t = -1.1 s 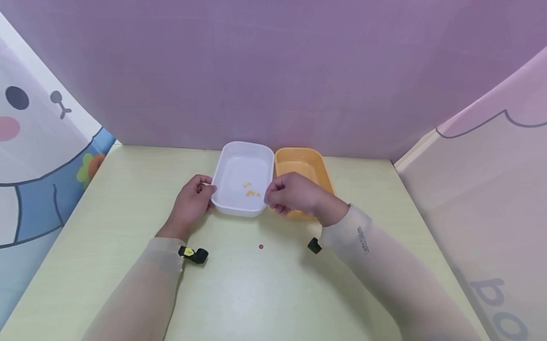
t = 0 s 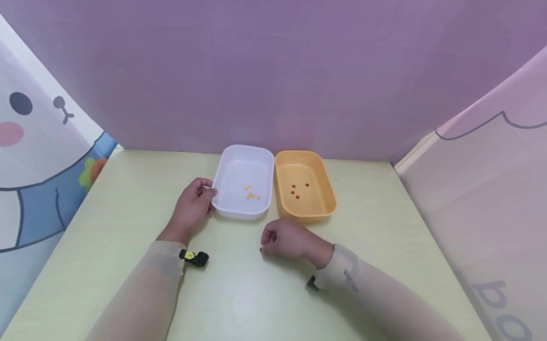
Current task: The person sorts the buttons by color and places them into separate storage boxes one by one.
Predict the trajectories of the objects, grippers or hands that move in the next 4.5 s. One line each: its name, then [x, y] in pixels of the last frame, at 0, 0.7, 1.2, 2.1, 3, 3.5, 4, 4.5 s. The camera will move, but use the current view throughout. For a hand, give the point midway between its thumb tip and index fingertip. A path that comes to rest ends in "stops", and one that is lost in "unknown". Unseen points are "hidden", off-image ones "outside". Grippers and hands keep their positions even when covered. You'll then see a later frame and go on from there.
right hand: [262, 250] [262, 251] [261, 251] [266, 254] [269, 250] [268, 250] [277, 237] [290, 219]

